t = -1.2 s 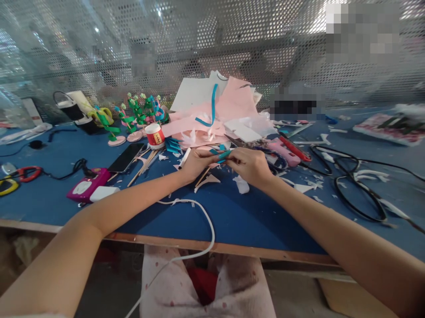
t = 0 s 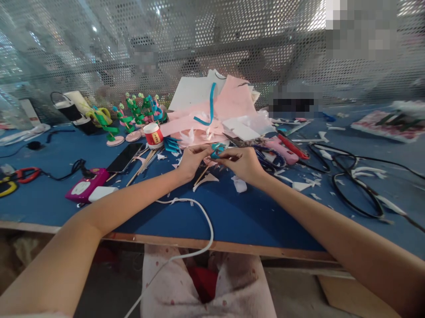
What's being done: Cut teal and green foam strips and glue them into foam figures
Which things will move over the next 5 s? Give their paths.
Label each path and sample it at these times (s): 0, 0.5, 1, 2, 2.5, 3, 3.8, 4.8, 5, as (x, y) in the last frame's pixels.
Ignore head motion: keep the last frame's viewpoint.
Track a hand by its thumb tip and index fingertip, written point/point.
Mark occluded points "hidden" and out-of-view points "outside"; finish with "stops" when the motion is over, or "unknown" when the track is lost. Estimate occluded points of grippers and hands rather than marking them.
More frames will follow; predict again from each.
small teal foam piece: (217, 150) (222, 153) (216, 151) (217, 154) (221, 158) stops
left hand: (216, 149)/(213, 150) (223, 155)/(222, 147) (216, 150)/(214, 145) (218, 155)/(226, 138) (220, 167)/(220, 151) (220, 170)/(221, 153) (222, 165)/(225, 157) stops
right hand: (214, 159)/(214, 162) (222, 157)/(229, 159) (209, 163)/(213, 159) (217, 160)/(218, 161) (220, 154)/(217, 162) (218, 169)/(222, 169) (219, 179)/(222, 174) stops

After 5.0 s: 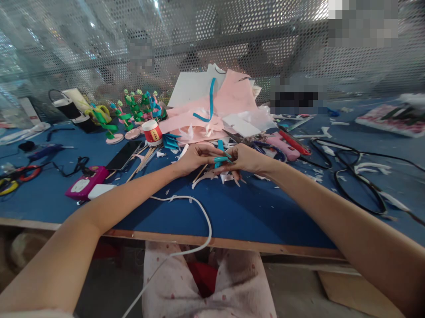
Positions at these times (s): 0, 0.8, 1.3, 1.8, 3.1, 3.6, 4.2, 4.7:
left hand: (220, 162)/(223, 155) (220, 161)/(221, 154) (219, 160)/(220, 153) (220, 163)/(221, 156) (219, 163)/(219, 148) (220, 164)/(220, 147) (220, 160)/(217, 147) (219, 160)/(216, 146)
right hand: (216, 177)/(220, 173) (218, 172)/(216, 169) (218, 173)/(215, 168) (218, 173)/(217, 171) (218, 163)/(219, 159) (216, 157)/(214, 153) (213, 153)/(220, 151) (213, 152)/(220, 149)

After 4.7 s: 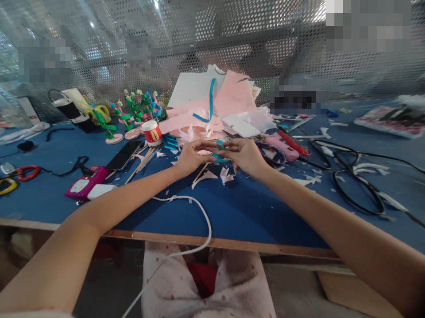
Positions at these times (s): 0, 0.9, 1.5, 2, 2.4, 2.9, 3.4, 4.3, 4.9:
left hand: (219, 161)/(216, 146) (218, 155)/(212, 140) (219, 156)/(214, 141) (221, 158)/(216, 143) (220, 157)/(215, 142) (220, 158)/(215, 142) (211, 142)/(214, 155) (217, 148)/(213, 157) (216, 145)/(211, 155)
right hand: (213, 152)/(220, 150) (214, 142)/(218, 155) (216, 141)/(219, 155) (214, 152)/(217, 161) (211, 146)/(217, 158) (212, 148)/(217, 159) (210, 148)/(222, 158) (212, 161)/(215, 156) (216, 159)/(215, 153)

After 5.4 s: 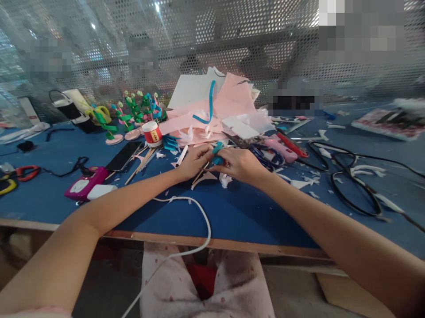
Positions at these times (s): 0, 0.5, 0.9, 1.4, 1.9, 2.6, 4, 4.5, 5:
small teal foam piece: (217, 154) (219, 151) (217, 154) (217, 155) (218, 154) (213, 146) (219, 151) (216, 147) (214, 146)
scissors with dark blue handles: (260, 155) (260, 155) (260, 155) (260, 155) (260, 155) (260, 155) (260, 155) (260, 155) (247, 151)
right hand: (208, 167)/(213, 159) (211, 167)/(216, 161) (212, 163)/(217, 163) (211, 163)/(220, 163) (214, 163)/(221, 164) (214, 143)/(218, 159) (219, 143)/(225, 157) (216, 147)/(220, 158) (247, 157)/(263, 140)

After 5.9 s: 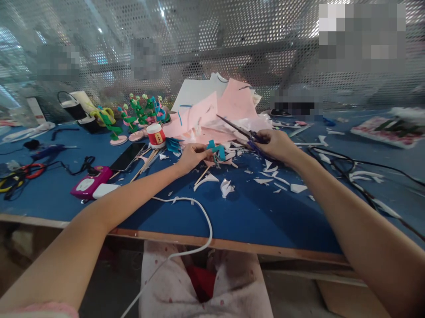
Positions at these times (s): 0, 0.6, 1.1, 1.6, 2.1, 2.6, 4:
small teal foam piece: (216, 149) (217, 150) (207, 133) (208, 139) (209, 145) stops
scissors with dark blue handles: (247, 134) (254, 135) (252, 140) (255, 130) (235, 148) stops
left hand: (217, 151)/(211, 157) (218, 151)/(210, 158) (211, 136)/(209, 137) unknown
right hand: (247, 144)/(256, 146) (259, 145)/(264, 141) (255, 147)/(266, 140) (255, 138)/(259, 137) (239, 156)/(241, 149) (239, 156)/(242, 148) (233, 158)/(240, 152)

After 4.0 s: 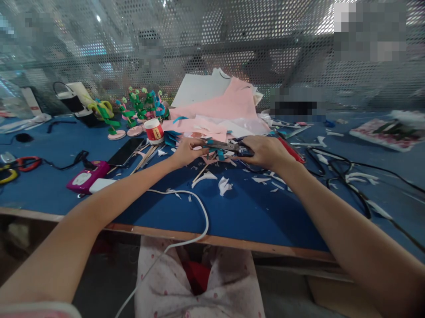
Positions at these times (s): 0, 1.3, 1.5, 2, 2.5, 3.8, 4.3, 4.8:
small teal foam piece: (209, 142) (218, 155) (218, 156) (215, 147) (219, 150) stops
scissors with dark blue handles: (232, 148) (249, 152) stops
left hand: (213, 151)/(212, 150) (225, 166)/(213, 167) (224, 169)/(214, 168) (217, 148)/(213, 163) (222, 152)/(210, 166) (215, 149)/(213, 160) (218, 151)/(214, 161) (217, 153)/(214, 164)
right hand: (232, 156)/(239, 151) (218, 152)/(225, 162) (217, 155)/(221, 164) (220, 149)/(224, 161) (216, 153)/(220, 158) (223, 147)/(221, 162) (227, 148)/(221, 165) (226, 149)/(222, 166)

